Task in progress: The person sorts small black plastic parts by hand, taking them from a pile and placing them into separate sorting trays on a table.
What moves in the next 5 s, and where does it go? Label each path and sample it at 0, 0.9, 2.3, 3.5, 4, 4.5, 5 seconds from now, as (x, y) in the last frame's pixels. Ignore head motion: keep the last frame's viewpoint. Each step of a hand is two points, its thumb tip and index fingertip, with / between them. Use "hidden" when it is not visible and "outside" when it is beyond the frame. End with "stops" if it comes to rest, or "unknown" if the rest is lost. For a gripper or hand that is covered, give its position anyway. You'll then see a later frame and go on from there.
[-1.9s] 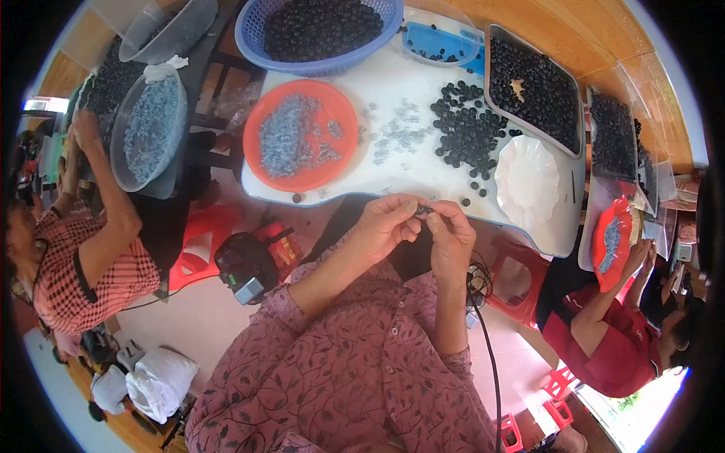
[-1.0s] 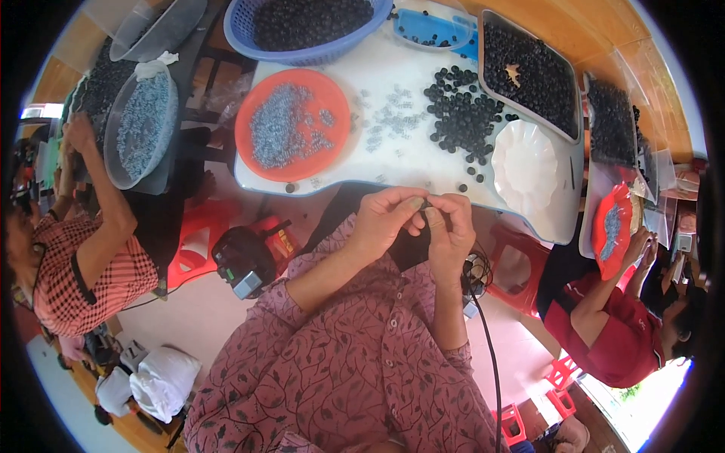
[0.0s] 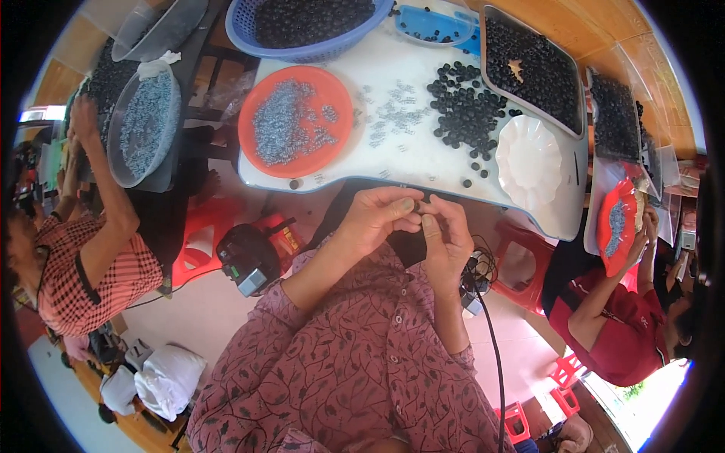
left hand: (405, 200)/(417, 192) (408, 202)/(417, 197) (335, 74)/(343, 77) (356, 170)/(355, 165) (356, 180)/(349, 174) (344, 190)/(347, 187) (344, 185)/(345, 182)
right hand: (426, 216)/(432, 199) (418, 215)/(423, 199) (406, 227)/(407, 218) (403, 216)/(403, 212) stops

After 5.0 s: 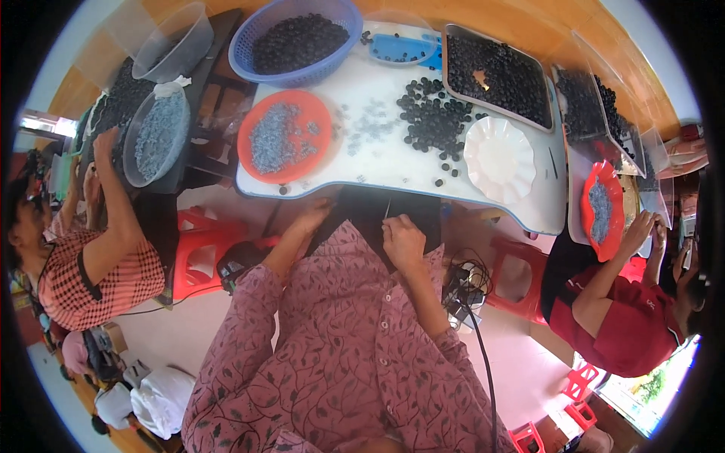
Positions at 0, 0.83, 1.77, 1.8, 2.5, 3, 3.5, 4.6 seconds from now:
left hand: (334, 204)/(336, 203) (338, 194)/(335, 190) (336, 201)/(336, 200) (335, 198)/(334, 197) (333, 211)/(334, 205) (349, 213)/(347, 207) (393, 163)/(397, 156) (409, 175)/(419, 159)

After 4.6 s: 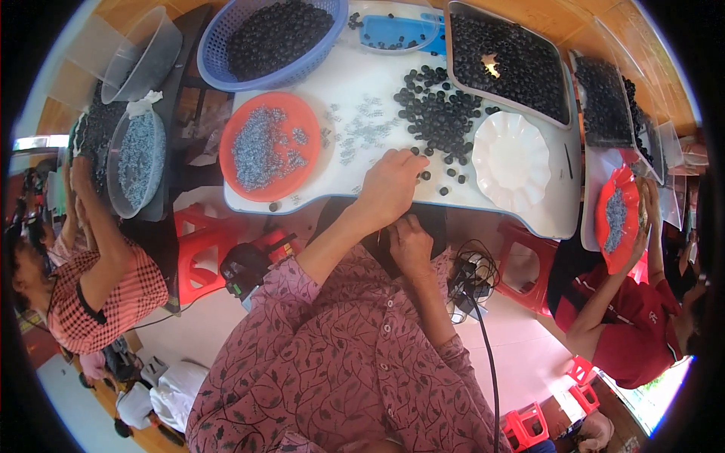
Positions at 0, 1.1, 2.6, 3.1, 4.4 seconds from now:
left hand: (413, 179)/(423, 162) (406, 196)/(409, 187) (355, 196)/(349, 193) (383, 196)/(382, 188) (387, 190)/(388, 184)
right hand: (393, 227)/(395, 225) (396, 230)/(395, 228) (403, 223)/(405, 218) stops

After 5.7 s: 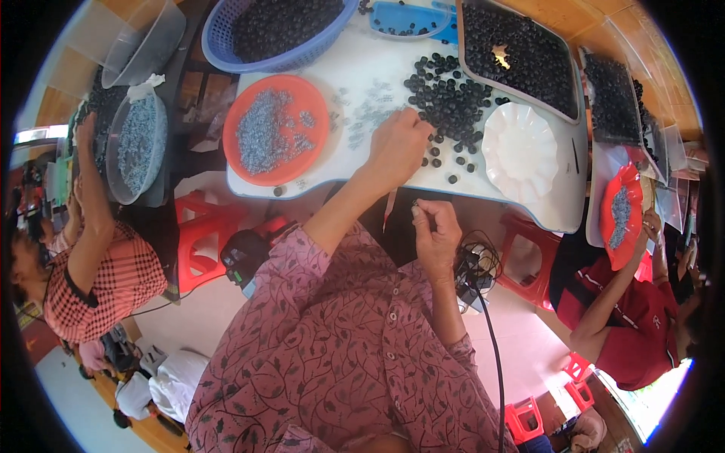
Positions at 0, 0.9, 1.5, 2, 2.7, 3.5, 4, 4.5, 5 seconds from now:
small round black plastic part: (432, 136) (422, 208) (412, 205) (411, 210) (403, 214) (401, 213) (395, 209) (394, 195) (407, 200)
small black plastic cap: hidden hidden hidden hidden hidden hidden hidden (420, 177) (416, 194)
left hand: (424, 141)/(427, 131) (417, 212)/(424, 200) (400, 204)/(413, 192) (403, 206)/(415, 198) (398, 213)/(409, 208) (395, 211)/(405, 205) (389, 207)/(399, 201) (384, 192)/(397, 187) (397, 195)/(410, 187)
right hand: (419, 209)/(422, 204) (429, 202)/(432, 198) (422, 211)/(423, 203) (417, 216)/(418, 209) (407, 217)/(409, 216) (434, 146)/(436, 140) (436, 130)/(438, 128) (424, 177)/(427, 170) (419, 200)/(435, 172)

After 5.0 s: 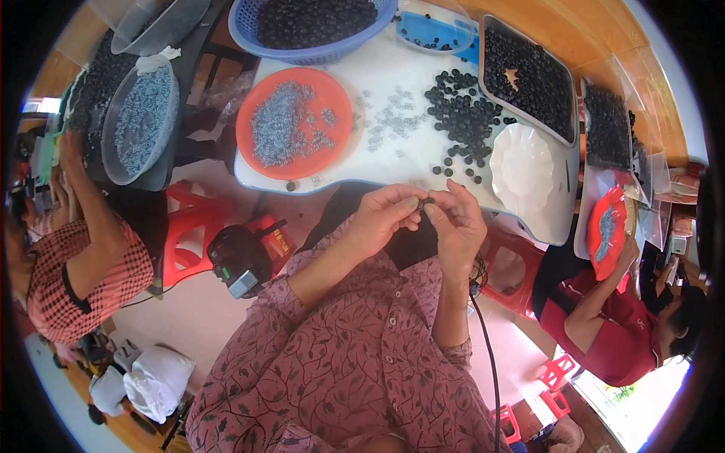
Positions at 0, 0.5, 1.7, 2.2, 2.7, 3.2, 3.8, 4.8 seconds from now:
small black plastic cap: (428, 200) (427, 203) (425, 201) (425, 206) (420, 207) (421, 207) (417, 212) (409, 203)
right hand: (431, 206)/(448, 181) (434, 207)/(446, 187) (431, 208)/(446, 191) (430, 214)/(448, 190) (423, 213)/(451, 187) (425, 214)/(454, 191) (420, 217)/(444, 193) (431, 220)/(453, 199)

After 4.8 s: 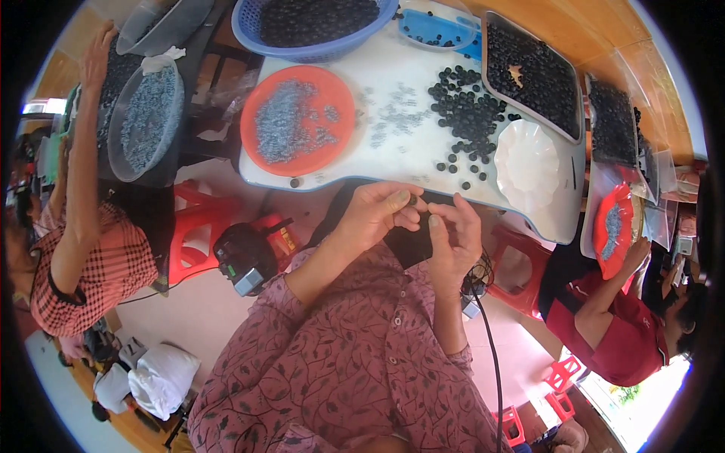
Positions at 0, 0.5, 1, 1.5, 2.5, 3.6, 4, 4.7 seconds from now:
small round black plastic part: (411, 199) (407, 200) (387, 125) (317, 28) hidden hidden hidden hidden
small black plastic cap: (412, 199) (408, 200) (387, 125) (317, 28) hidden hidden hidden hidden
left hand: (402, 192)/(418, 189) (398, 190)/(413, 189) (380, 120)/(392, 129) (321, 26)/(330, 31) (442, 146)/(450, 140) (472, 163)/(474, 162) (469, 162)/(473, 159) (465, 168)/(476, 164)
right hand: (435, 217)/(456, 196) (429, 216)/(444, 197) (422, 213)/(435, 196) (425, 212)/(433, 196) (444, 203)/(448, 195) (470, 193)/(479, 185) (473, 195)/(481, 187) (475, 196)/(484, 187)

